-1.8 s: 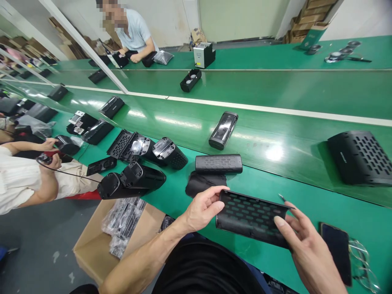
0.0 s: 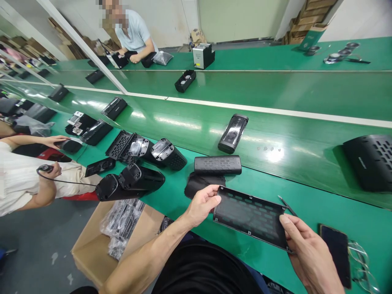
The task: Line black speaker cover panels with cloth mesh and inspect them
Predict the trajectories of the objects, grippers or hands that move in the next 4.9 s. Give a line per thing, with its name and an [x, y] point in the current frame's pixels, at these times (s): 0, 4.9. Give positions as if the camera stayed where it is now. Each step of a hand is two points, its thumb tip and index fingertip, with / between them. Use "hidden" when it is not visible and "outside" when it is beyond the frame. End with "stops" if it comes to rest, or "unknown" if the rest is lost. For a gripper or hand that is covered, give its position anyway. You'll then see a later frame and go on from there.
black speaker housing with logo: [371, 163] [349, 164]
left hand: [222, 197]/[225, 189] [238, 165]/[275, 171]

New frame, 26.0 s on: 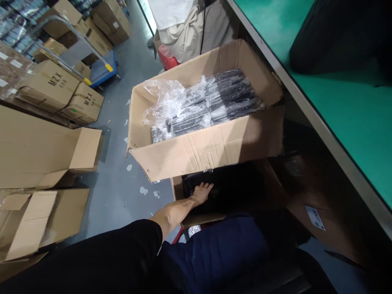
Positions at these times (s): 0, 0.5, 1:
left hand: [211, 196]/[212, 187] [204, 225]/[210, 198] unknown

